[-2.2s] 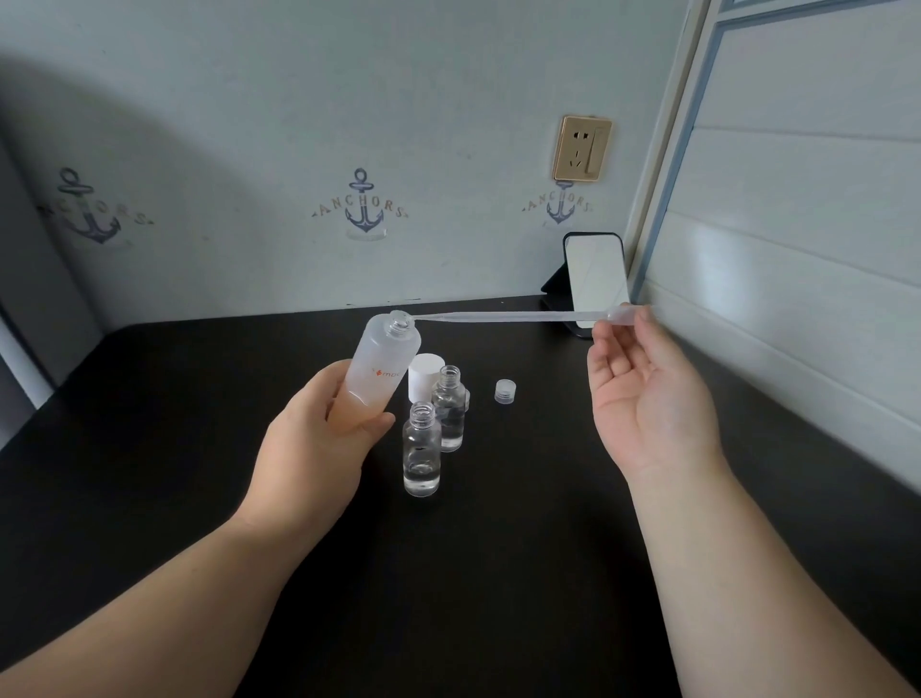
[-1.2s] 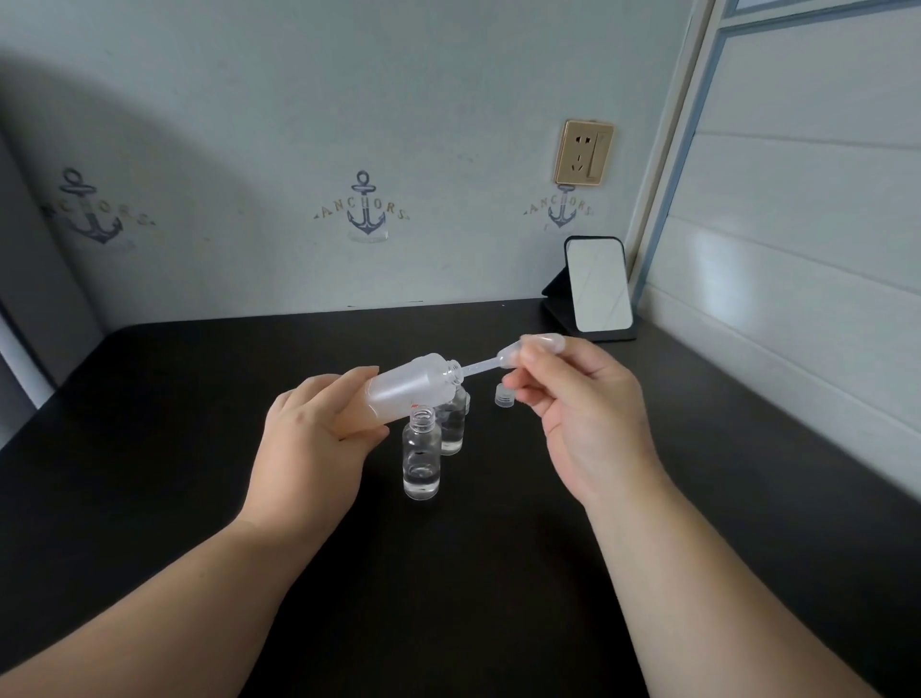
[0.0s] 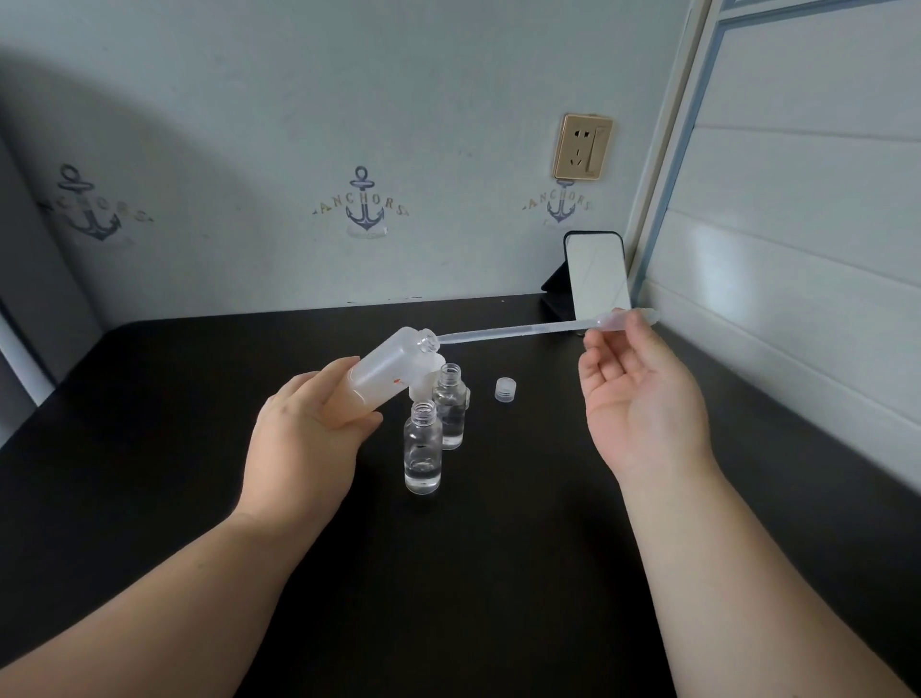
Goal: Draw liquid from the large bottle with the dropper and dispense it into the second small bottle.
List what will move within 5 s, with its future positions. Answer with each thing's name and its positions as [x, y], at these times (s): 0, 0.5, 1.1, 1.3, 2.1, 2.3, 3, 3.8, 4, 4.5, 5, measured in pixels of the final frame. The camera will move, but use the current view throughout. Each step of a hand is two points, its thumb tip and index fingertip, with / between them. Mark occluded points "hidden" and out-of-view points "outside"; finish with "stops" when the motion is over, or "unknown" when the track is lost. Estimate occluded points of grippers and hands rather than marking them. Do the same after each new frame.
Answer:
plastic dropper: [532, 330] [544, 346] [541, 358] [540, 358] [543, 358] [543, 362] [546, 363] [543, 357] [547, 359] [539, 341] [526, 309]
left hand: [369, 410]/[355, 356] [389, 403]/[375, 365] [395, 408]/[356, 372] [369, 422]/[350, 370] [444, 471]/[427, 420] [439, 473]/[440, 433] [438, 472]/[440, 427] [447, 475]/[426, 433] [409, 441]/[412, 424] [385, 402]/[338, 351] [391, 403]/[377, 368]
right hand: [618, 316]/[608, 325] [628, 318]/[624, 326] [623, 317]/[621, 328] [620, 316]/[613, 325] [620, 314]/[617, 322] [622, 312]/[622, 318] [618, 321]/[622, 325] [624, 319]/[620, 329] [627, 319]/[626, 328] [619, 319]/[614, 327] [621, 312]/[606, 316]

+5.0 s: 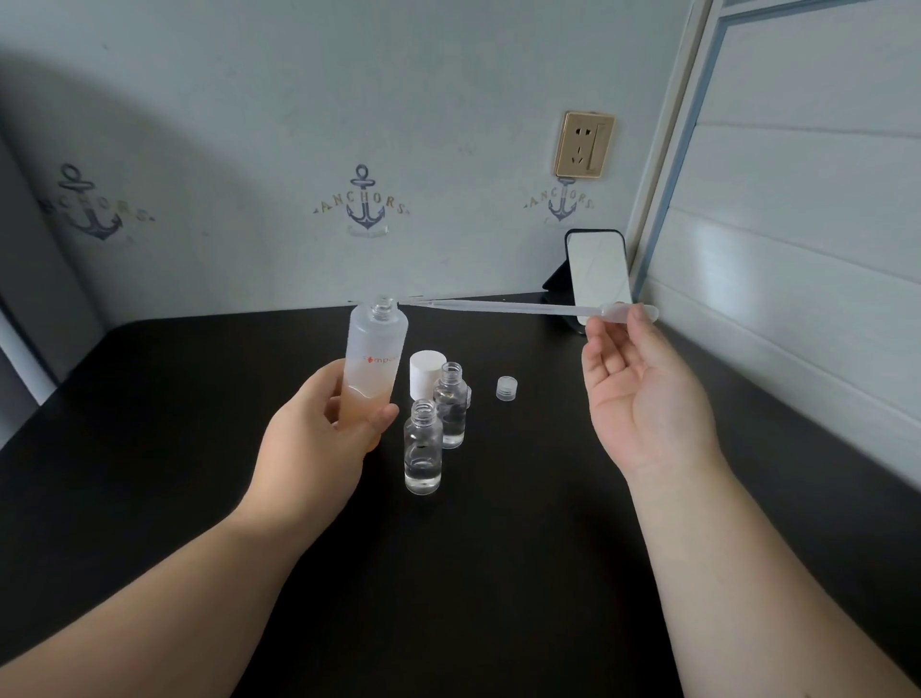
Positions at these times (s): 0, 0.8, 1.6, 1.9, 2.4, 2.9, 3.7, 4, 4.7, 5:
large frosted orange bottle: [370, 368] [384, 388] [390, 391] [382, 387] [368, 366] [361, 374] stops
plastic dropper: [527, 308] [516, 340] [473, 361] [496, 344] [535, 318] [543, 352] [544, 355] [541, 357] stops
left hand: [392, 402]/[377, 367] [374, 418]/[367, 362] [375, 418]/[367, 360] [371, 415]/[358, 359] [374, 399]/[362, 367] [386, 401]/[351, 363] [376, 429]/[384, 402] [440, 466]/[427, 426] [434, 470]/[443, 438] [435, 472]/[447, 439]
right hand: [623, 310]/[608, 314] [590, 323]/[587, 320] [506, 354]/[501, 346] [559, 329]/[547, 327] [630, 315]/[625, 318] [626, 319]/[622, 329] [621, 315]/[615, 324] [618, 315]/[614, 324] [618, 317]/[619, 322] [617, 321]/[621, 321]

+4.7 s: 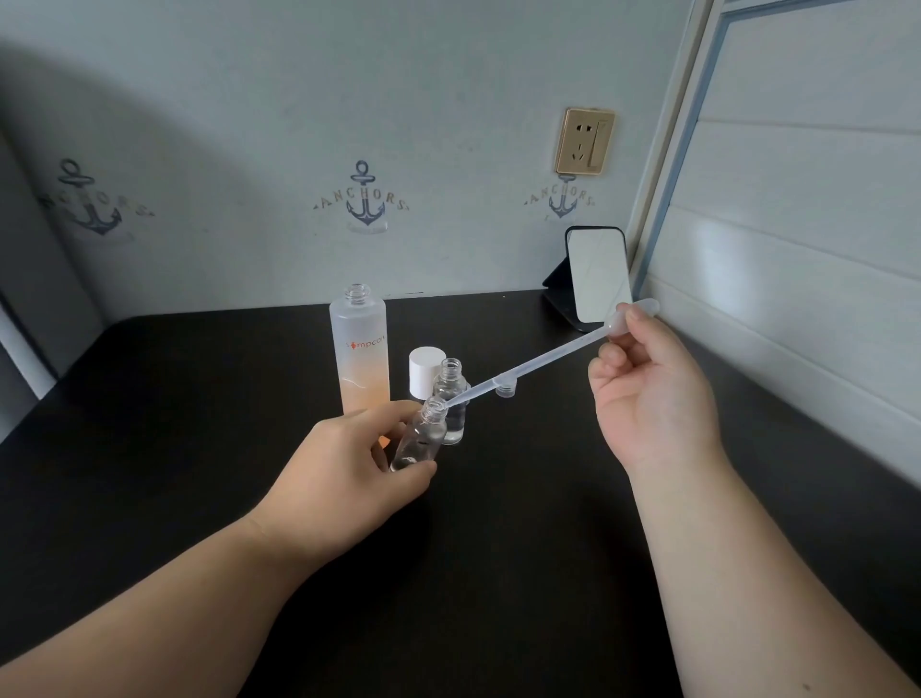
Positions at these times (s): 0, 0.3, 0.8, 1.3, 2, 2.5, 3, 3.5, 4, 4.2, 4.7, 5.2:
large frosted orange bottle: [361, 368] [361, 368] [361, 368] [361, 368] [368, 362] [376, 370] [384, 382] [395, 389] [386, 383] [384, 381] [370, 361] [362, 367]
plastic dropper: [544, 358] [544, 359] [545, 352] [548, 342] [533, 312] [540, 316] [509, 337] [472, 365] [491, 345] [505, 336] [540, 315] [544, 345]
left hand: [434, 465]/[442, 433] [434, 467]/[447, 434] [445, 466]/[446, 429] [350, 392]/[358, 388] [387, 399]/[373, 370] [377, 403]/[372, 364] [371, 412]/[364, 359] [377, 417]/[368, 359] [372, 411]/[362, 353] [371, 410]/[358, 355] [373, 397]/[365, 368] [386, 399]/[365, 377]
right hand: [619, 314]/[619, 318] [618, 317]/[621, 317] [627, 314]/[627, 316] [628, 313]/[623, 318] [624, 307]/[612, 310] [630, 308]/[622, 310] [577, 325]/[572, 320] [503, 354]/[496, 348] [547, 326]/[533, 325] [576, 319]/[564, 322] [636, 309]/[625, 311] [629, 311]/[626, 322]

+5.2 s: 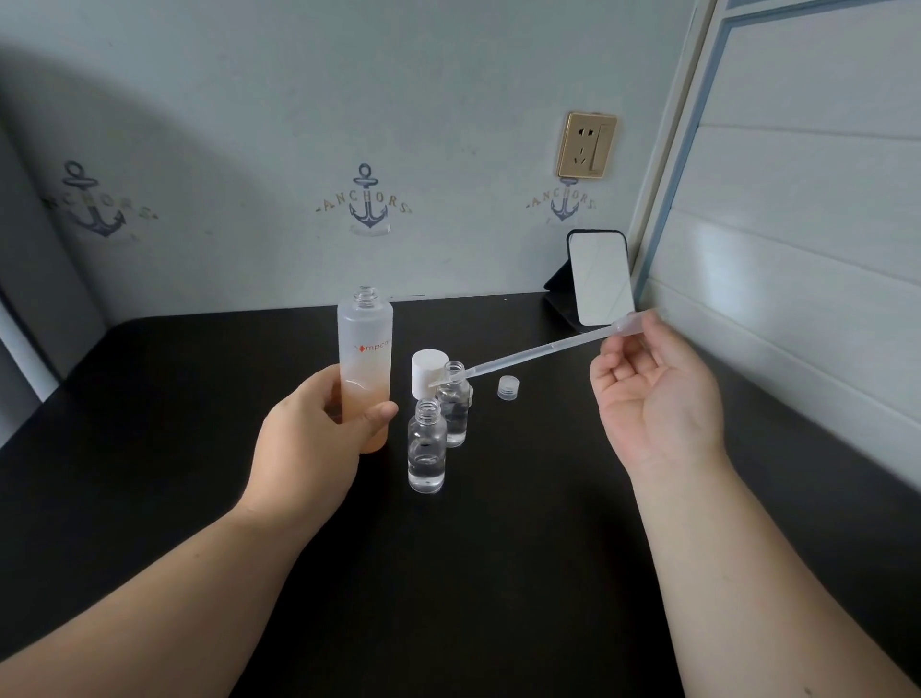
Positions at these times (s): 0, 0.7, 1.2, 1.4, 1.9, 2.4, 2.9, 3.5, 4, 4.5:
plastic dropper: [547, 348] [548, 355] [549, 356] [547, 358] [547, 361] [549, 358] [549, 357] [536, 321] [534, 313] [545, 321]
left hand: [389, 401]/[368, 380] [347, 409]/[353, 394] [448, 467]/[436, 433] [443, 465]/[442, 434] [441, 463]/[448, 431] [443, 463]/[443, 433] [421, 430]/[419, 423] [394, 398]/[362, 363] [394, 403]/[377, 363] [377, 405]/[370, 358]

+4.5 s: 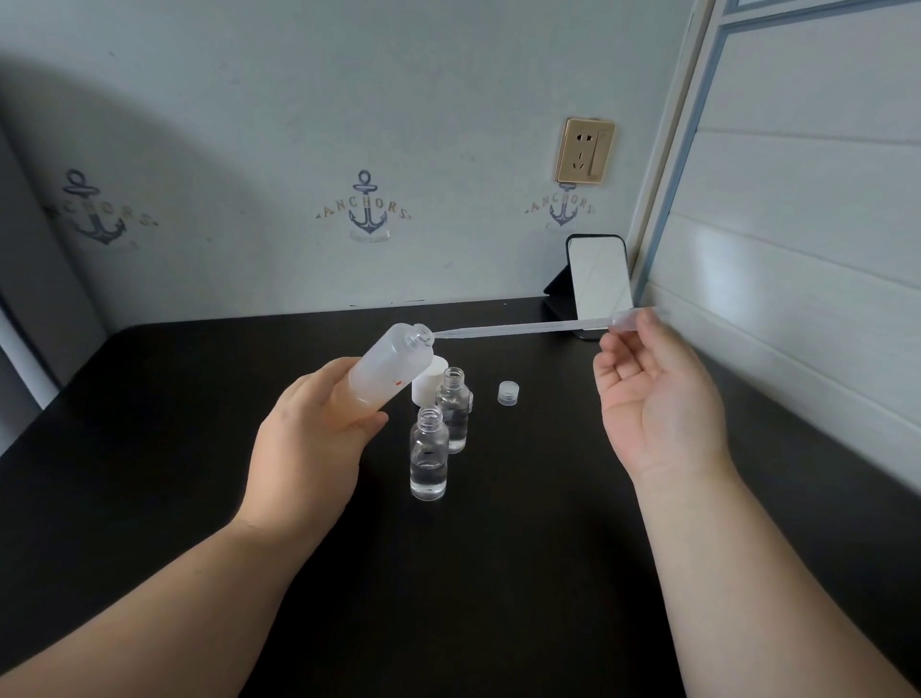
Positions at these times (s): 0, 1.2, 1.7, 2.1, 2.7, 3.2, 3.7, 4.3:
large frosted orange bottle: [377, 377] [393, 393] [385, 389] [373, 373] [363, 378] stops
plastic dropper: [544, 327] [478, 360] [516, 341] [540, 325] [544, 361] stops
left hand: [377, 412]/[369, 365] [375, 422]/[367, 359] [372, 418]/[360, 358] [371, 405]/[355, 359] [387, 403]/[351, 364] [358, 415]/[335, 373] [437, 457]/[430, 413] [443, 474]/[436, 451]
right hand: [631, 316]/[625, 322] [519, 355]/[509, 349] [596, 327]/[581, 330] [635, 317]/[624, 322] [628, 323]/[627, 334] [626, 321]/[625, 331] stops

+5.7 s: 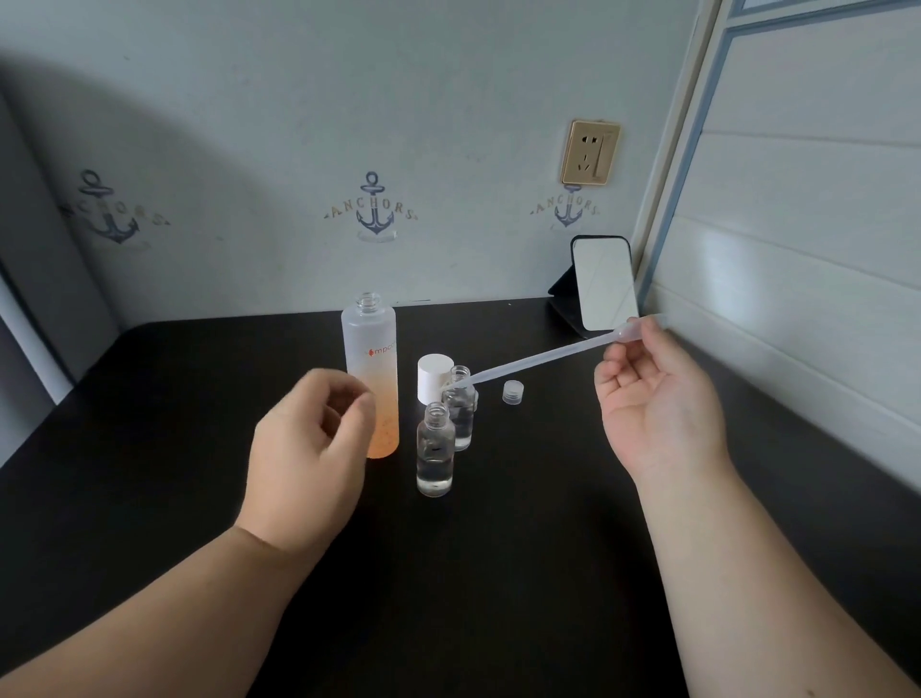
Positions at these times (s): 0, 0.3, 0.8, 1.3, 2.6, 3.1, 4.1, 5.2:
large frosted orange bottle: [371, 376] [372, 376] [377, 371] [389, 375] [396, 391] [384, 384] [371, 376] [370, 376]
plastic dropper: [553, 354] [549, 357] [543, 339] [549, 324] [484, 361] [522, 337] [552, 355] [552, 362]
left hand: [363, 397]/[371, 396] [396, 406]/[351, 345] [399, 403]/[386, 375] [398, 409]/[395, 361] [381, 419]/[372, 359] [374, 410]/[358, 354] [402, 401]/[365, 365] [450, 472]/[444, 416]
right hand: [634, 320]/[632, 331] [629, 324]/[626, 334] [625, 324]/[624, 329] [633, 315]/[626, 320] [527, 351]/[519, 344] [600, 326]/[589, 329] [630, 326]/[629, 335] [624, 323]/[628, 334]

